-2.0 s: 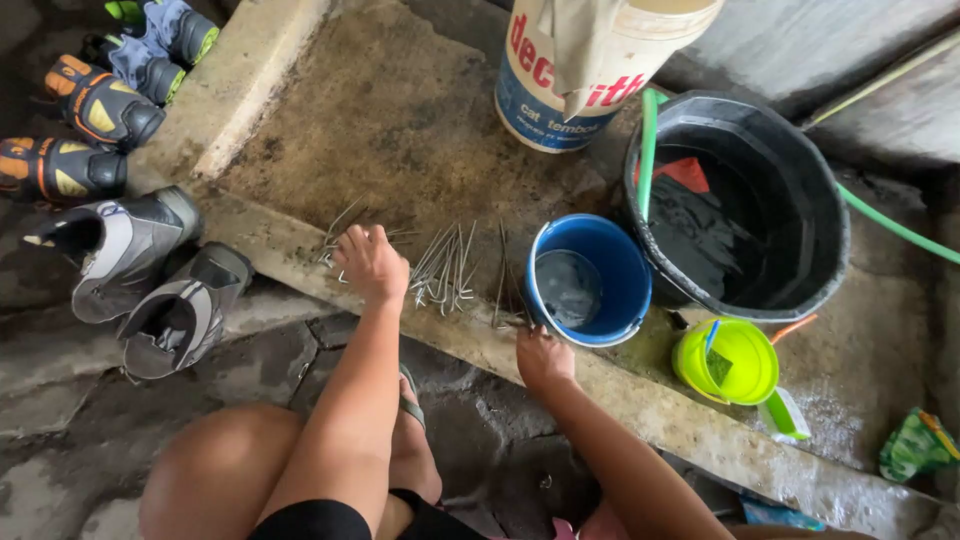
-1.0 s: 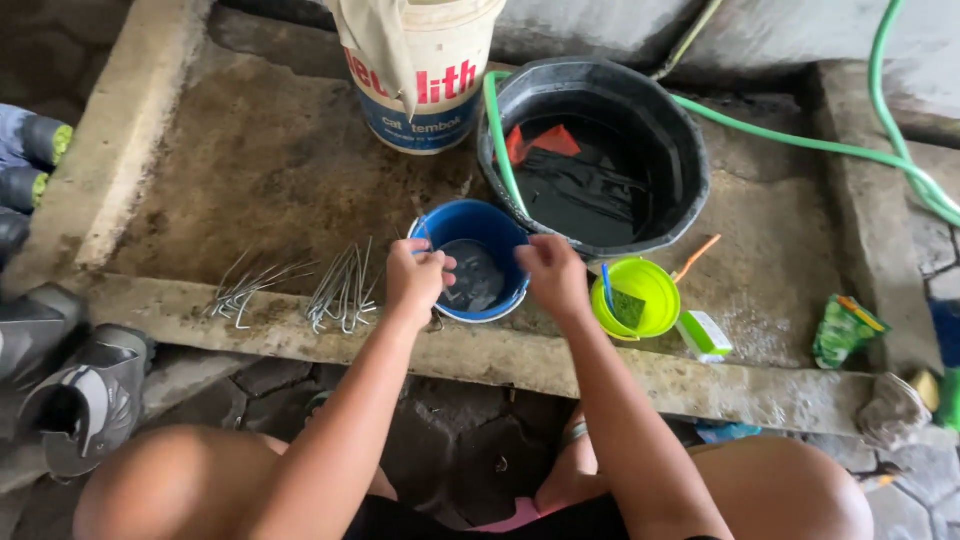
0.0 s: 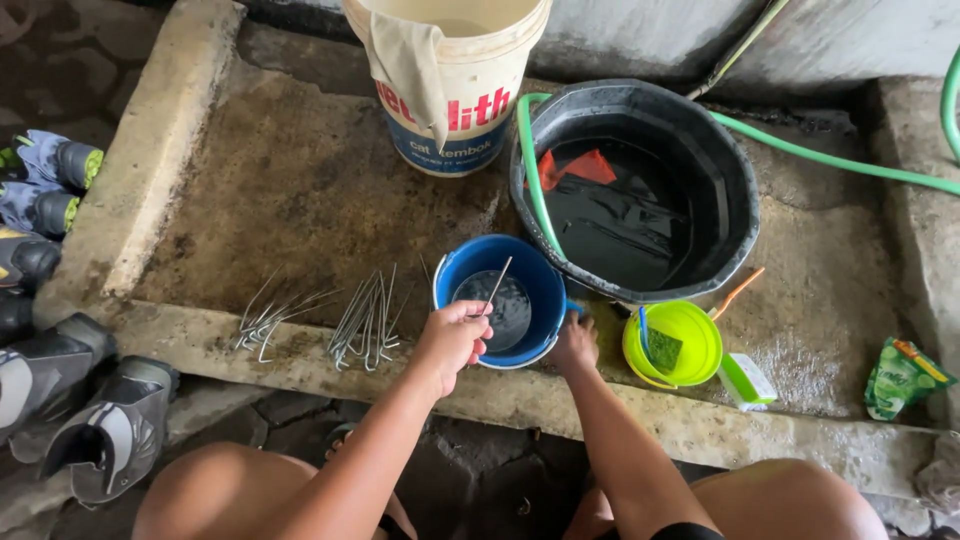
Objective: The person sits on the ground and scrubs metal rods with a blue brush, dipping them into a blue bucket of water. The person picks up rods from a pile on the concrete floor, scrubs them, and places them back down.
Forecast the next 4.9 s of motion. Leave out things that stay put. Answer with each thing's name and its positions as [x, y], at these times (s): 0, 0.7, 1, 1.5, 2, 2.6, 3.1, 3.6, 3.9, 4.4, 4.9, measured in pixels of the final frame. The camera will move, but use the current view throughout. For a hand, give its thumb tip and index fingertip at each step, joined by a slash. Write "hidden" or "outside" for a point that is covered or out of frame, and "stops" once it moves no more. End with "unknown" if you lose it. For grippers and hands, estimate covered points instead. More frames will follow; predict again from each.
blue scrub brush: [576, 307] [500, 282] [480, 326] [510, 279] [550, 289] [583, 280] [552, 290] [540, 308] [576, 281] [559, 290] [535, 315]
thin hooked metal rod: [494, 291] [468, 266] [465, 262] [504, 288] [518, 293] [538, 300] [537, 319] [539, 308] [540, 301] [532, 310] hidden
left hand: [486, 319]/[487, 307] [461, 295]/[465, 283] [453, 286]/[463, 280] [504, 293]/[515, 298] [522, 328]/[536, 326] [521, 323]/[532, 309] [530, 327]/[541, 314] [527, 327]/[531, 322] [529, 329]/[535, 318] [532, 330]/[534, 330] [531, 337]/[527, 337]
right hand: [545, 342]/[569, 316] [514, 301]/[515, 273] [483, 325]/[486, 319] [521, 306]/[506, 269] [553, 318]/[551, 277] [578, 307]/[586, 256] [546, 320]/[552, 271] [540, 337]/[536, 290] [573, 308]/[576, 259] [552, 316]/[560, 268] [539, 341]/[532, 302]

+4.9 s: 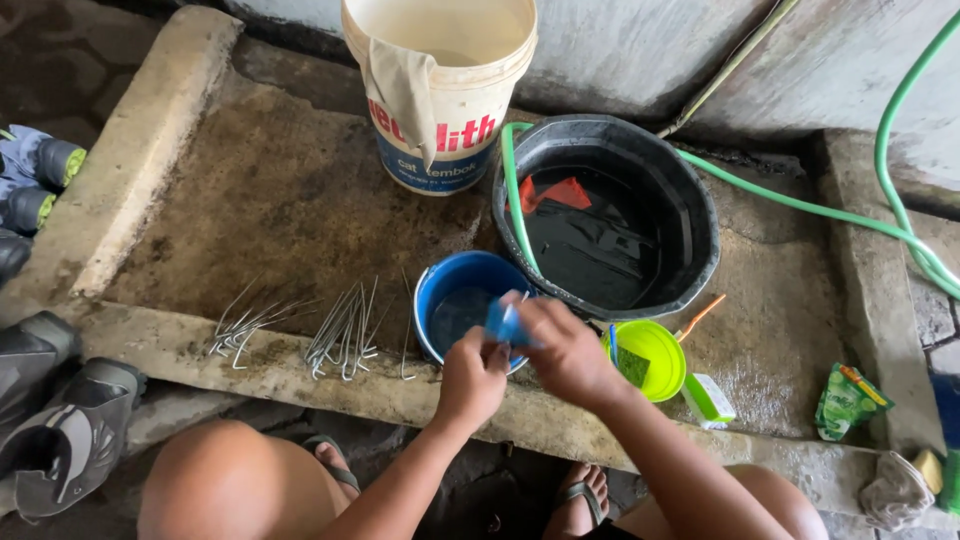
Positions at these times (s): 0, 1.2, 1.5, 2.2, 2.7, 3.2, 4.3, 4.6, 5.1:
blue scrub brush: [509, 324] [551, 300] [508, 327] [534, 302] [551, 308] [575, 282] [554, 309] [512, 337] [532, 317]
thin hooked metal rod: hidden [508, 303] [519, 304] [498, 327] [519, 336] hidden [519, 315] [527, 294] [517, 305]
left hand: [504, 347]/[501, 347] [496, 330]/[506, 327] [504, 346]/[518, 342] [440, 301]/[512, 323] [476, 307]/[516, 335] [515, 366]/[533, 354] [522, 365]/[521, 360] [516, 358]/[517, 366] [512, 362]/[519, 347]
right hand: [512, 349]/[507, 311] [548, 322]/[548, 283] [511, 352]/[505, 314] [541, 325]/[532, 292] [547, 330]/[545, 286] [576, 289]/[590, 251] [563, 329]/[550, 295] [530, 360]/[513, 327] [549, 338]/[536, 305]

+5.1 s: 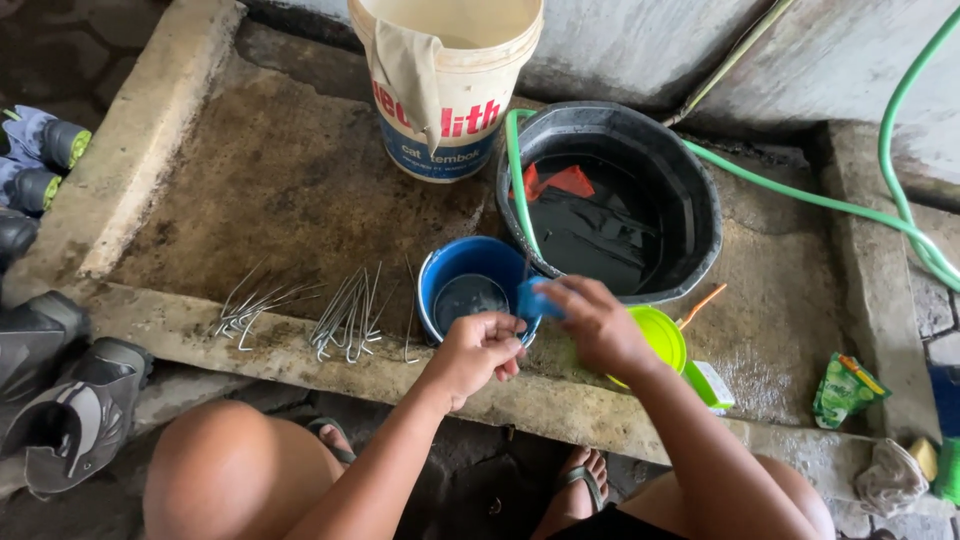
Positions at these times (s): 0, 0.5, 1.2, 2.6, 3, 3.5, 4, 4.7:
blue scrub brush: [538, 300] [553, 300] [533, 303] [542, 287] [574, 287] [567, 276] [554, 286] [518, 315]
thin hooked metal rod: [523, 288] [522, 292] [530, 274] [562, 287] [533, 283] [522, 304] [524, 287] [530, 277]
left hand: [519, 344]/[525, 330] [527, 345]/[524, 322] [519, 332]/[526, 321] [519, 339]/[527, 337] [507, 326]/[514, 330] stops
right hand: [555, 321]/[542, 289] [567, 315]/[554, 289] [529, 335]/[538, 288] [542, 327]/[568, 276] [568, 311]/[582, 268] [567, 296]/[571, 260] [551, 307]/[556, 273] [528, 327]/[515, 303]

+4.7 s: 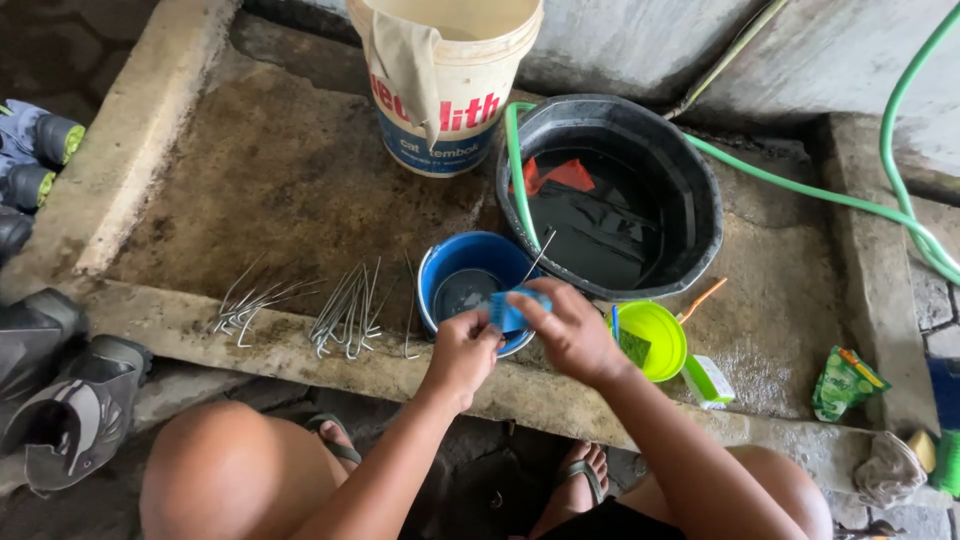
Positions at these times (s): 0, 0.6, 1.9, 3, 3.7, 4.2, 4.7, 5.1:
blue scrub brush: [516, 310] [564, 268] [517, 295] [566, 271] [509, 306] [517, 299] [531, 287] [508, 303]
thin hooked metal rod: [528, 272] [522, 288] hidden [522, 297] [517, 289] [501, 313] stops
right hand: [526, 322]/[513, 298] [567, 291]/[572, 253] [528, 312]/[523, 277] [566, 293]/[572, 246] [512, 332]/[509, 291] [521, 321]/[518, 285] [533, 310]/[529, 271] [514, 323]/[505, 290]

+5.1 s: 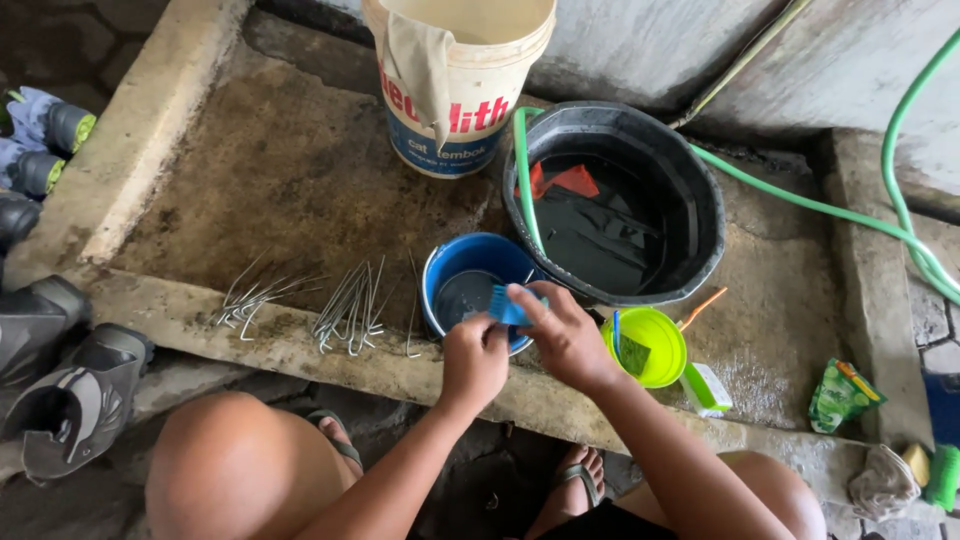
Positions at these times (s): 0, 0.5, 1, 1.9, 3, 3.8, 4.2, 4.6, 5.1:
blue scrub brush: [513, 306] [525, 302] [524, 300] [514, 309] [541, 290] [531, 287] [571, 271] stops
thin hooked metal rod: [509, 313] [509, 314] [509, 315] [524, 288] [515, 311] [518, 307] [527, 290] [532, 290] [530, 280]
left hand: [503, 324]/[512, 324] [507, 324]/[516, 326] [508, 326]/[516, 329] [502, 325]/[510, 319] [506, 326]/[514, 328] [511, 312]/[522, 313] stops
right hand: [519, 326]/[511, 292] [522, 323]/[527, 281] [528, 320]/[526, 284] [513, 334]/[515, 291] [543, 313]/[544, 276] [535, 309]/[547, 263] [562, 298]/[581, 242] [564, 305]/[572, 250] [569, 300]/[588, 251]

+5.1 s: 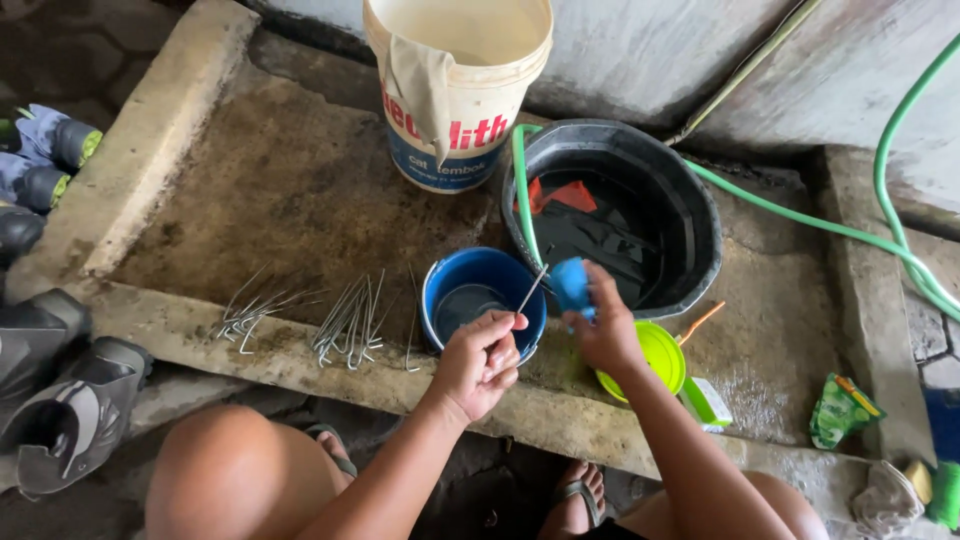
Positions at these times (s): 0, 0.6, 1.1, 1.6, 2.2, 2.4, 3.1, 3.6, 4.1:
blue scrub brush: [571, 288] [558, 295] [574, 355] [566, 348] [557, 342] stops
thin hooked metal rod: [530, 293] [520, 312] [499, 302] [490, 290] [472, 275] [466, 270] [445, 254] [412, 316] [417, 316]
thin hooked metal rod: hidden hidden hidden hidden hidden hidden hidden [302, 288] [285, 296]
left hand: [512, 319]/[525, 320] [518, 331]/[517, 333] [505, 310]/[505, 311] [508, 301]/[506, 298] [517, 331]/[512, 323] [518, 337]/[517, 328] [449, 274]/[450, 276] [299, 315]/[299, 323] [282, 306]/[288, 317]
right hand: [568, 313]/[587, 264] [558, 321]/[561, 277] [574, 371]/[570, 341] [524, 336]/[511, 334] [585, 303]/[589, 298] [582, 302]/[592, 299] [439, 312]/[437, 313] [413, 387]/[395, 356] [413, 385]/[407, 377]

